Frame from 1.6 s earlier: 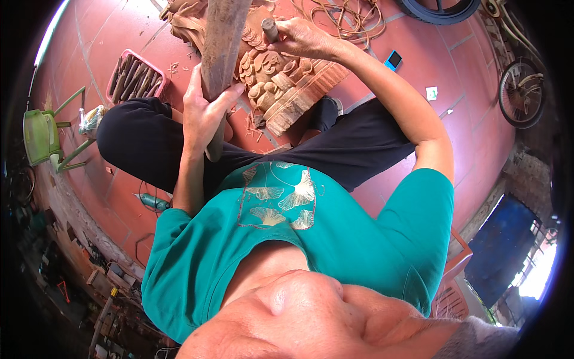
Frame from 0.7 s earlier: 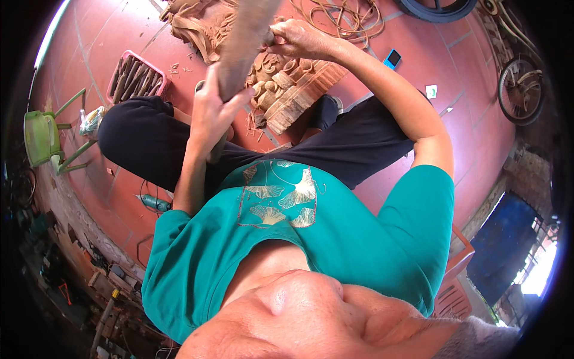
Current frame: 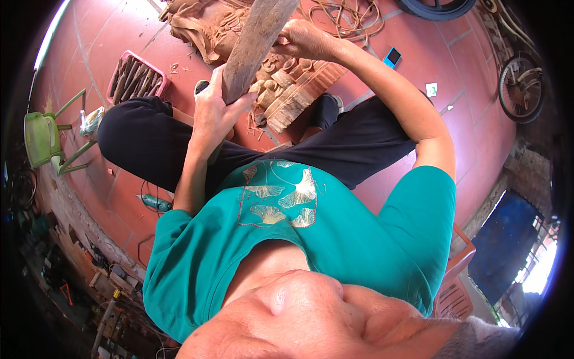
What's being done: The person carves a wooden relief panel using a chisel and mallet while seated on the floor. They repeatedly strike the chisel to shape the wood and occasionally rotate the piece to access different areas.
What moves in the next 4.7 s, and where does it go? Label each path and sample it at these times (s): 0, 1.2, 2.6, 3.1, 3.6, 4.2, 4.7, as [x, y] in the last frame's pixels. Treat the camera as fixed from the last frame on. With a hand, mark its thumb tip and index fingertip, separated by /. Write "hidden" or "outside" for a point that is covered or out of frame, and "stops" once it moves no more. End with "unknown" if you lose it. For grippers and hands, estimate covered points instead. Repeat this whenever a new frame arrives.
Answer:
wooden club mallet: [244, 63] [244, 61] [243, 55] [245, 58] [262, 70] [243, 58] [235, 58]
carving chisel: [280, 40] [279, 41] [283, 38] [292, 36] [294, 35] [296, 33] [293, 10]
left hand: [254, 95]/[236, 67] [259, 96]/[235, 64] [263, 94]/[239, 61] [260, 93]/[240, 63] [268, 99]/[249, 68] [257, 92]/[240, 67] [251, 88]/[235, 65]
right hand: [273, 49]/[271, 42] [275, 51]/[275, 45] [279, 52]/[281, 46] [286, 51]/[284, 46] [286, 50]/[284, 43] [289, 47]/[289, 46] [288, 19]/[288, 12]

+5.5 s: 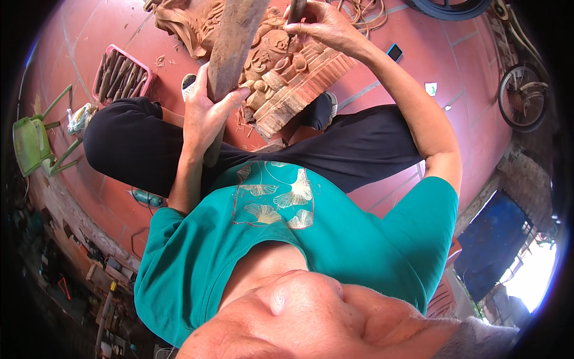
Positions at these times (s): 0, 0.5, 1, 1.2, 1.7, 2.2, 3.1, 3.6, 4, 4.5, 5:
wooden club mallet: [226, 63] [229, 62] [230, 63] [232, 61] [229, 63] [226, 63] [215, 65] [170, 60] [194, 60] [209, 66] [190, 63]
carving chisel: [295, 17] [285, 21] [281, 24] [282, 23] [283, 21] [279, 23] [276, 22] [275, 23] [276, 23] [277, 26] [271, 26]
left hand: [244, 90]/[228, 65] [245, 90]/[228, 64] [246, 91]/[228, 64] [247, 91]/[229, 64] [245, 92]/[227, 66] [244, 91]/[226, 64] [234, 91]/[223, 69] [198, 55]/[193, 18] [223, 61]/[214, 34] [232, 73]/[218, 44] [219, 62]/[203, 33]
right hand: [284, 24]/[285, 19] [276, 30]/[281, 16] [269, 32]/[275, 19] [267, 33]/[275, 19] [273, 27]/[272, 12] [265, 32]/[273, 19] [265, 32]/[271, 19] [262, 33]/[271, 18] [263, 33]/[271, 20] [264, 35]/[272, 24] [262, 37]/[269, 25]

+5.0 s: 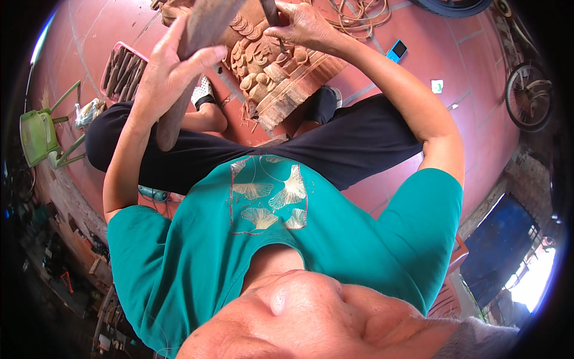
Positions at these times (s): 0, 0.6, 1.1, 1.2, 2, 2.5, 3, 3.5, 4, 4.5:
wooden club mallet: [192, 52] [191, 52] [200, 57] [184, 52] [192, 57] [185, 55] [199, 61] [186, 59] [192, 60] [183, 62]
carving chisel: [274, 21] [276, 20] [271, 25] [271, 23] [268, 25] [266, 24] [265, 26] [260, 29] [260, 28] [257, 32]
left hand: [219, 51]/[206, 25] [220, 47]/[212, 7] [222, 64]/[209, 35] [215, 50]/[202, 21] [220, 63]/[203, 28] [217, 56]/[199, 32] [221, 69]/[205, 44] [211, 63]/[199, 35] [212, 66]/[200, 45] [208, 66]/[197, 38]
right hand: [265, 31]/[272, 20] [265, 30]/[268, 16] [262, 34]/[271, 21] [263, 34]/[272, 22] [261, 32]/[269, 20] [259, 35]/[266, 24] [253, 38]/[264, 27] [249, 43]/[256, 30] [251, 43]/[257, 29] [254, 48]/[256, 36]

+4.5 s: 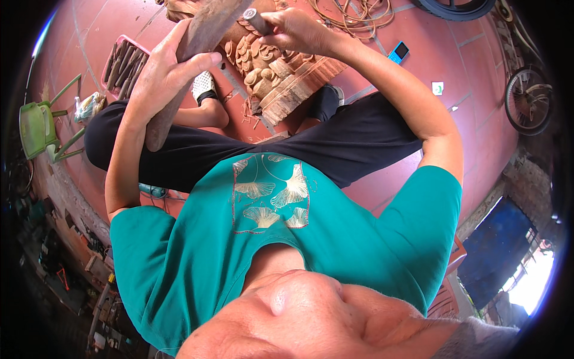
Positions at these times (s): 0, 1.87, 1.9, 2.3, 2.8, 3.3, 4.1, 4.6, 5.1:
wooden club mallet: [190, 52] [200, 60] [204, 62] [200, 56] [197, 56] [183, 53] [191, 55] [189, 55] [179, 53]
carving chisel: [263, 27] [255, 41] [254, 42] [252, 44] [258, 43] [273, 17] [271, 22] [269, 23] [264, 28]
left hand: [216, 56]/[204, 30] [211, 72]/[203, 50] [213, 77]/[203, 56] [215, 66]/[204, 45] [215, 70]/[209, 42] [208, 59]/[198, 26] [218, 65]/[203, 33] [216, 63]/[202, 32] [205, 52]/[198, 29]
right hand: [260, 42]/[262, 31] [261, 49]/[256, 43] [261, 50]/[256, 43] [256, 54]/[259, 46] [263, 53]/[265, 43] [269, 32]/[271, 23] [256, 34]/[252, 22] [255, 37]/[255, 23] [257, 40]/[258, 27]

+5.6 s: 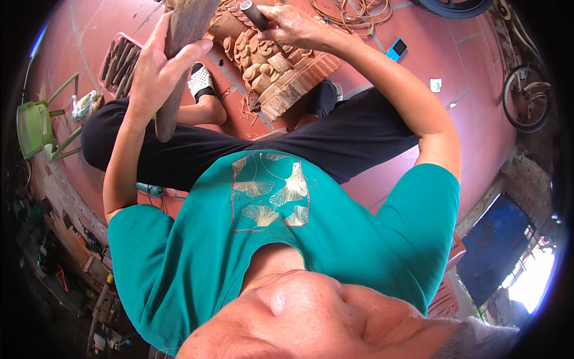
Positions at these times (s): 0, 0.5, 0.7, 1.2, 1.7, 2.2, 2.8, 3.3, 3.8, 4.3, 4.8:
wooden club mallet: [181, 43] [192, 49] [191, 49] [200, 52] [201, 52] [195, 48] [195, 49] [195, 50] [194, 49] [190, 44] [199, 49]
carving chisel: [261, 22] [265, 20] [268, 20] [267, 24] [267, 24] [266, 21] [277, 15] [275, 16] [272, 18] [269, 18] [277, 14]
left hand: [209, 45]/[197, 26] [216, 55]/[203, 32] [216, 54]/[205, 29] [220, 59]/[208, 37] [224, 62]/[204, 44] [219, 54]/[202, 31] [219, 55]/[204, 30] [220, 56]/[203, 30] [219, 53]/[205, 26] [220, 48]/[207, 27] [223, 55]/[209, 32]
right hand: [254, 36]/[256, 22] [261, 37]/[260, 23] [261, 33]/[262, 20] [265, 35]/[257, 24] [258, 38]/[258, 24] [257, 34]/[264, 21] [270, 27]/[276, 17] [272, 23]/[276, 16] [272, 23]/[273, 18] [260, 32]/[264, 20] [268, 24]/[275, 15]

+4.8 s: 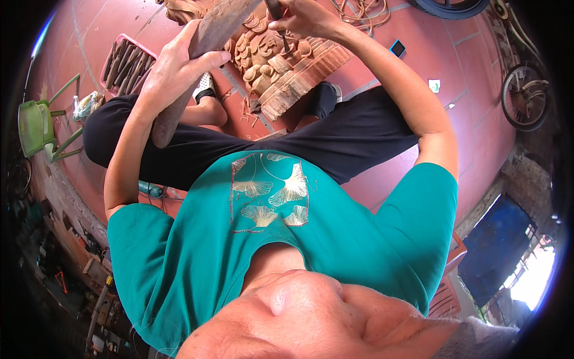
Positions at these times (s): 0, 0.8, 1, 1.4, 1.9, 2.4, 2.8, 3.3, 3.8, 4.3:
wooden club mallet: [201, 48] [200, 46] [201, 41] [207, 48] [208, 39] [215, 30] [221, 25] [225, 19] [218, 18] [220, 26]
carving chisel: [277, 15] [274, 15] [274, 15] [275, 15] [281, 12] [285, 8] [287, 8] [284, 8] [282, 9] [276, 10]
left hand: [225, 54]/[210, 32] [224, 49]/[213, 26] [225, 44]/[209, 26] [229, 54]/[215, 34] [232, 41]/[223, 22] [244, 32]/[232, 13] [249, 26]/[240, 4] [254, 21]/[243, 3] [245, 20]/[232, 10] [239, 25]/[223, 19]
right hand: [268, 25]/[275, 17] [265, 24]/[271, 14] [264, 26]/[272, 13] [264, 24]/[276, 16] [270, 16]/[282, 10] [274, 8]/[279, 5] [274, 11]/[283, 9] [278, 14]/[282, 8] [275, 19]/[277, 12] [265, 20]/[270, 12]

